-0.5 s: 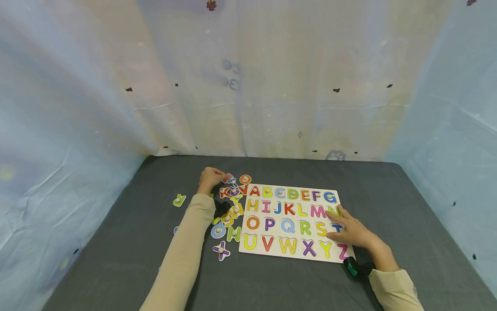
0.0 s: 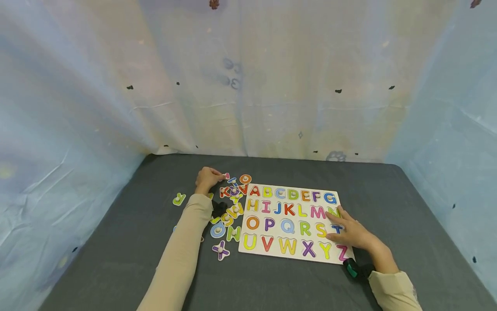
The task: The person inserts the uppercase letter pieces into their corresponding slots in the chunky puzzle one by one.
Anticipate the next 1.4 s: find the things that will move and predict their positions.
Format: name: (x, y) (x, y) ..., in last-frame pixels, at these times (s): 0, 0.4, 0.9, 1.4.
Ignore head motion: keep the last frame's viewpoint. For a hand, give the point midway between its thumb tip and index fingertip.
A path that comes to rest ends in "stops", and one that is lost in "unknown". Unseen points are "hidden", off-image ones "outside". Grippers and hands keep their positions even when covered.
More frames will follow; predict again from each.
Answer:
pink letter I piece: (226, 176) (224, 177) (227, 175) (238, 180)
left hand: (219, 178) (219, 177) (223, 175) (235, 179)

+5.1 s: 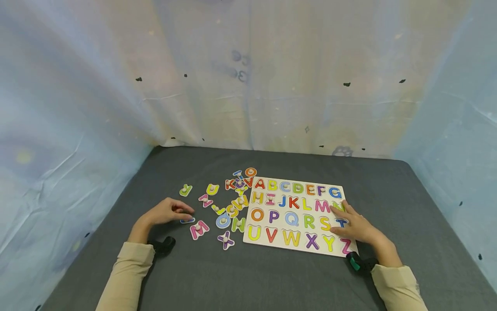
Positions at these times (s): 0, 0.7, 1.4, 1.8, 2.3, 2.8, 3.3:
blue letter J piece: (187, 220) (189, 221) (216, 202) (246, 197) (273, 196) (283, 200) (282, 202)
left hand: (188, 216) (183, 222) (212, 205) (244, 200) (271, 198) (282, 200) (282, 201)

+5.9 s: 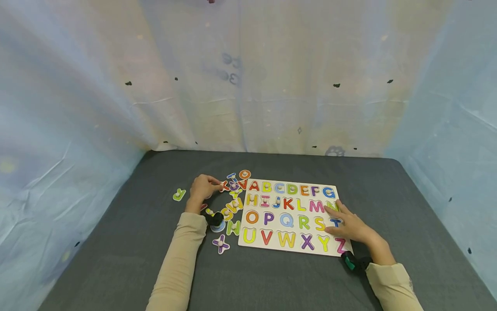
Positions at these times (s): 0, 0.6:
red letter K piece: (224, 186) (245, 189)
left hand: (218, 186) (239, 190)

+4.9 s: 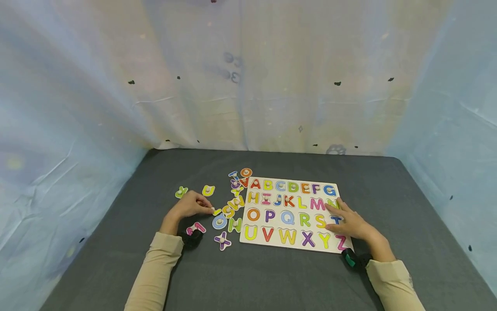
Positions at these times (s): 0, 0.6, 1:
yellow-green letter L piece: (217, 212) (225, 203) (245, 200)
left hand: (209, 210) (220, 203) (240, 200)

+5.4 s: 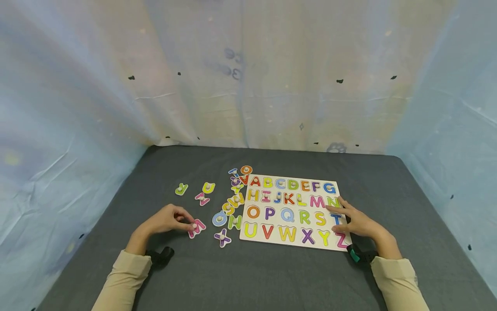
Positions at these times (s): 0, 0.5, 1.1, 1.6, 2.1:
pink letter M piece: (196, 228) (196, 228) (199, 219) (214, 204) (240, 197)
left hand: (189, 228) (189, 230) (193, 220) (209, 206) (234, 198)

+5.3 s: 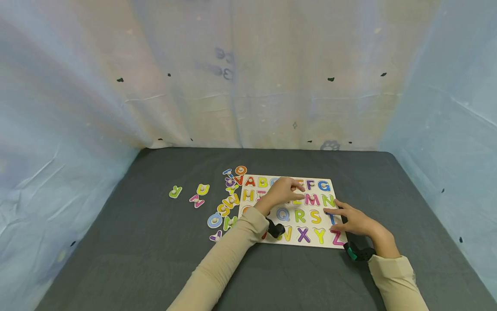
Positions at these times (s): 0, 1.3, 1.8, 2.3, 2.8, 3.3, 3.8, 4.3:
green letter N piece: (229, 223) (229, 223) (231, 224) (231, 223) (234, 215) (253, 207) (285, 202) (311, 199)
left hand: (302, 196) (228, 219) (226, 226) (226, 225) (229, 218) (249, 209) (281, 204) (306, 201)

